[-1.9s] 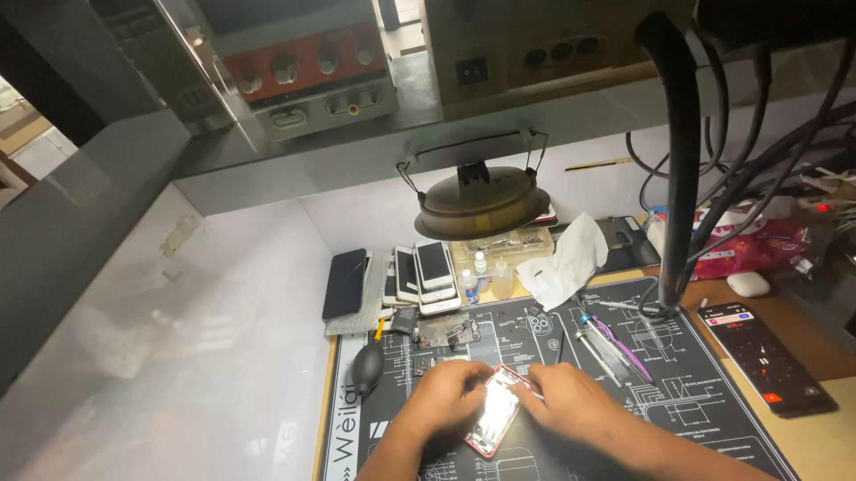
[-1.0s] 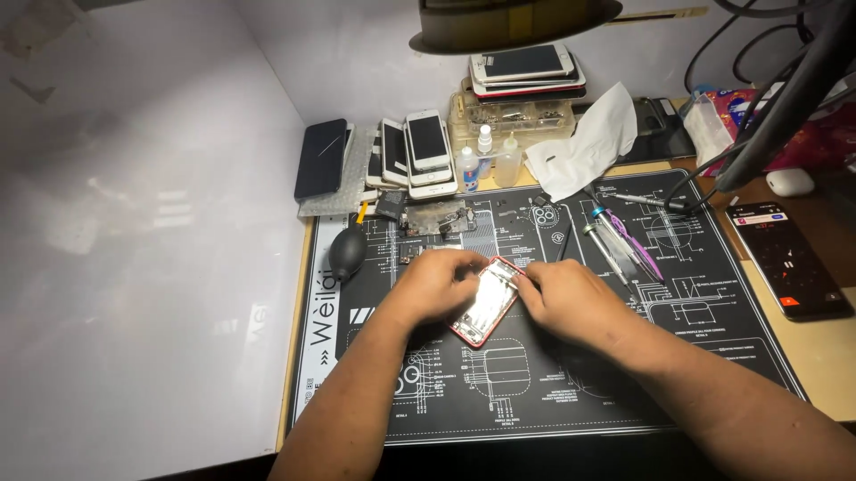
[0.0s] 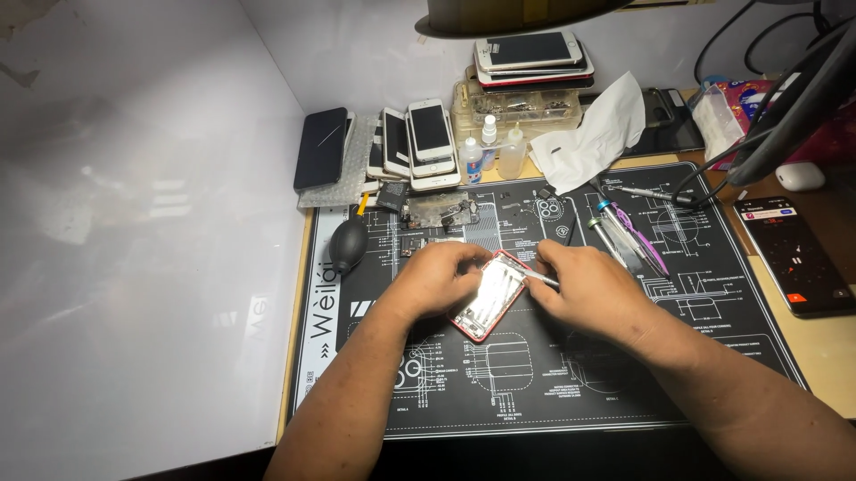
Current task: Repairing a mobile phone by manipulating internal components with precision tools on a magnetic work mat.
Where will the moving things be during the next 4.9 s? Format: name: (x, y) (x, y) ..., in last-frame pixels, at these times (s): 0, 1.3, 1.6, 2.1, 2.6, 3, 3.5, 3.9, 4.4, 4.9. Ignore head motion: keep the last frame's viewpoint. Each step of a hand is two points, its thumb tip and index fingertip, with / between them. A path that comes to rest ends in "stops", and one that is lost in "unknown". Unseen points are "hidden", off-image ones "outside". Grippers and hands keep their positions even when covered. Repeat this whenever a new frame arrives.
silver screwdriver with red cap: (539, 277) (531, 254) (540, 256) (530, 282) (507, 296) stops
left hand: (473, 278)/(488, 260) (470, 246)/(493, 241) (462, 240)/(481, 229) (472, 281)/(465, 277) (469, 289)/(471, 283) (470, 289)/(473, 285) (470, 289)/(473, 284) (469, 286)/(479, 279) stops
right hand: (533, 283)/(549, 276) (523, 253)/(538, 254) (533, 258)/(551, 262) (532, 286)/(531, 283) (516, 302)/(521, 300) (516, 303)/(519, 302) (516, 300)/(519, 302) (515, 312)/(517, 311) (518, 300)/(528, 304) (512, 305)/(526, 302)

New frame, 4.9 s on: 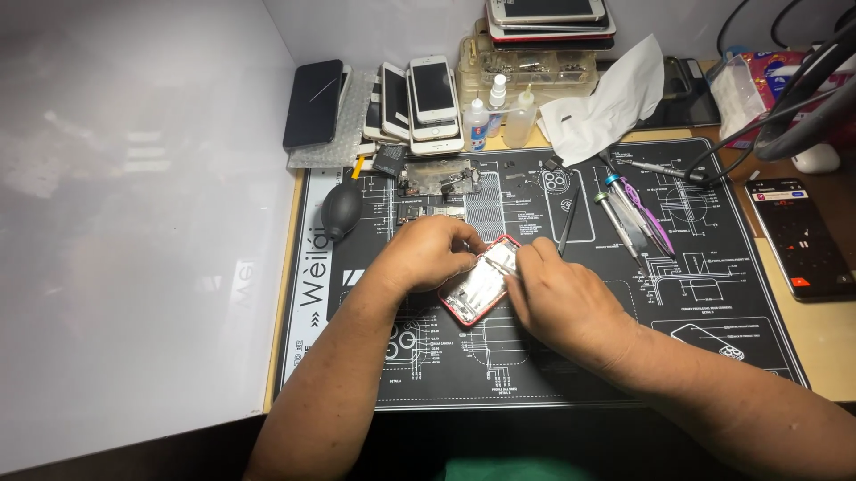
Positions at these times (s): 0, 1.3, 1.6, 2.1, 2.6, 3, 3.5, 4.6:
silver screwdriver with red cap: (507, 271) (508, 270) (523, 268) (538, 232) (527, 224) (532, 227) (546, 229) (609, 284)
left hand: (470, 262)/(482, 253) (469, 261)/(482, 253) (470, 256)/(482, 252) (467, 215)/(474, 208) (466, 209)/(490, 206) (464, 214)/(492, 211) (457, 212)/(482, 204) (481, 304)/(500, 249)
right hand: (514, 279)/(527, 276) (520, 280)/(530, 278) (526, 277)/(538, 274) (534, 237)/(546, 231) (521, 226)/(534, 223) (525, 229)/(538, 225) (535, 228)/(548, 229) (598, 258)/(604, 250)

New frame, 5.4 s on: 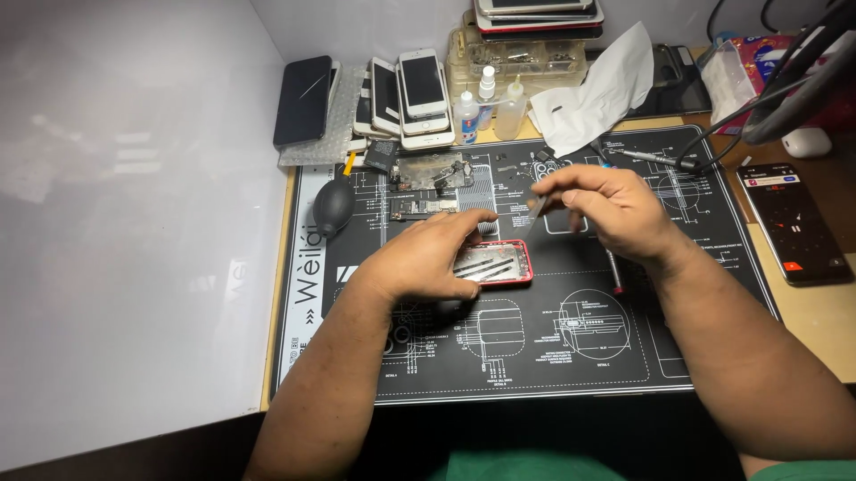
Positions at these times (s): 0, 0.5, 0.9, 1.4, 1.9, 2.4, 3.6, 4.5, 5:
black tweezers: (543, 203) (536, 197) (548, 212) (547, 213) (547, 215) (547, 215) (528, 179) (531, 178) (526, 186)
left hand: (473, 290)/(490, 216) (470, 289)/(483, 228) (472, 287)/(480, 231) (474, 283)/(480, 231) (472, 284)/(477, 234) (473, 284)/(480, 236) (479, 302)/(477, 258) (476, 299)/(479, 255) (481, 236)/(474, 202)
right hand: (563, 195)/(537, 189) (522, 216)/(519, 207) (522, 231)/(522, 226) (524, 233)/(524, 229) (524, 233)/(524, 229) (523, 237)/(523, 232) (509, 187)/(508, 183) (511, 185)/(507, 181) (508, 197)/(503, 193)

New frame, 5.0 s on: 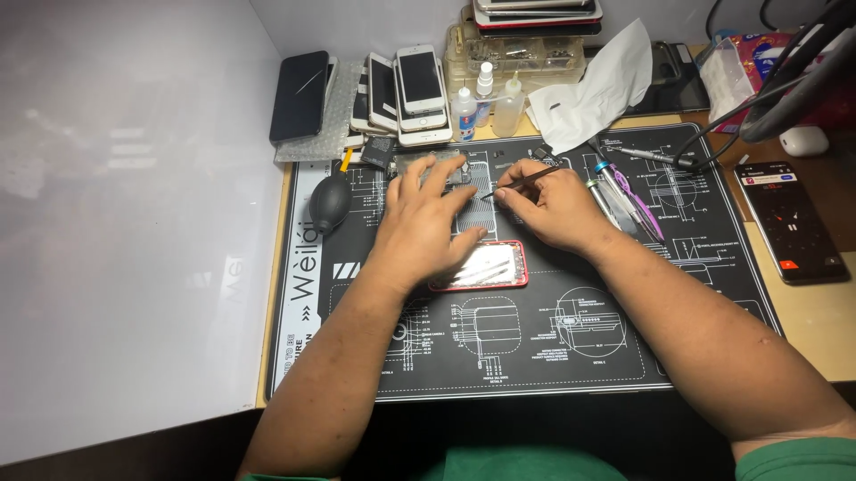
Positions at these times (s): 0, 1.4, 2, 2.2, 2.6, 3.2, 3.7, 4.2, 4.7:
red phone housing: (479, 266) (487, 261) (501, 265) (497, 263) (501, 270) stops
silver screwdriver with red cap: (612, 273) (612, 273) (610, 269) (616, 271) (507, 282) (521, 296) (520, 294) stops
black tweezers: (524, 180) (581, 233) (572, 237) stops
left hand: (479, 231)/(471, 197) (467, 295)/(463, 243) (470, 260)/(483, 226) (450, 253)/(463, 251) (459, 271)/(472, 261) (462, 277)/(473, 263) stops
right hand: (506, 192)/(501, 188) (598, 226)/(565, 211) (601, 237)/(622, 242) (598, 237)/(618, 242) (519, 296)/(521, 286) (517, 291)/(508, 284) stops

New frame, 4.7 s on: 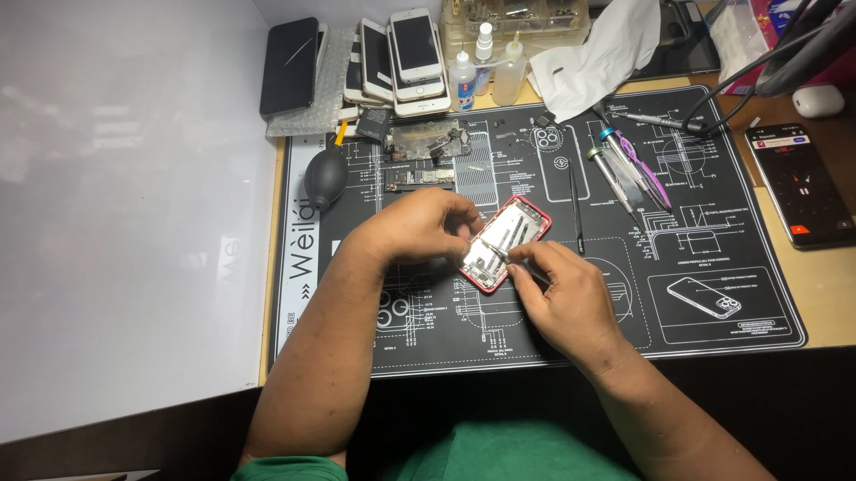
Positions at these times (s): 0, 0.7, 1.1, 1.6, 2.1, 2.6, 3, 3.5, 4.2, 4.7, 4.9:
right hand: (514, 266)/(508, 256) (505, 261)/(517, 260) (508, 263)/(516, 259) (513, 261)/(513, 260) (508, 262)/(515, 259) (513, 267)/(519, 259) (513, 264)/(516, 262) (511, 265)/(523, 266) stops

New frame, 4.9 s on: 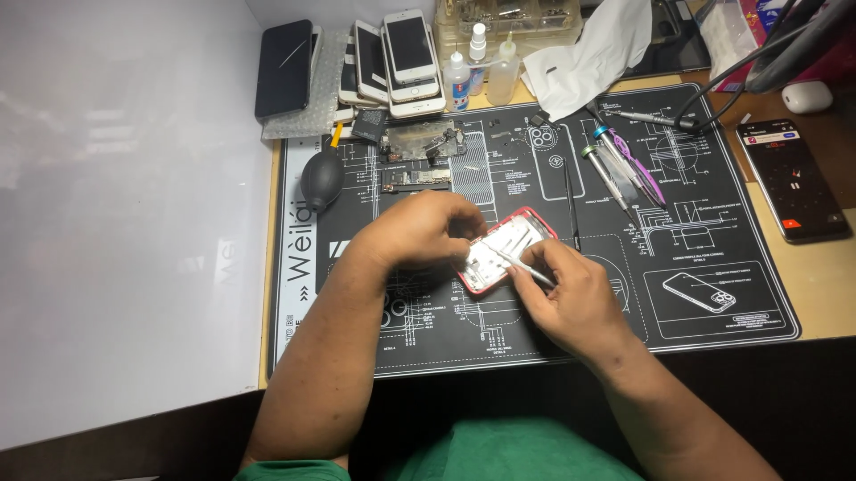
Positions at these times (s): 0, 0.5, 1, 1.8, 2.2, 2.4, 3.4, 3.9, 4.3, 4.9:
silver screwdriver with red cap: (524, 267) (523, 225) (520, 229) (515, 234) (515, 234) (516, 235) (510, 257) (510, 258) (506, 260) (521, 264)
left hand: (463, 249)/(481, 230) (461, 245)/(466, 238) (460, 251)/(467, 243) (458, 253)/(465, 246) (459, 253)/(466, 246) (460, 248)/(467, 241) (466, 243)/(473, 232) stops
right hand: (515, 270)/(525, 264) (540, 231)/(532, 224) (529, 235)/(527, 229) (525, 232)/(526, 235) (525, 232)/(526, 235) (531, 233)/(528, 232) (517, 267)/(516, 261) (516, 267)/(515, 260) (509, 274)/(508, 261) (506, 258)/(529, 266)

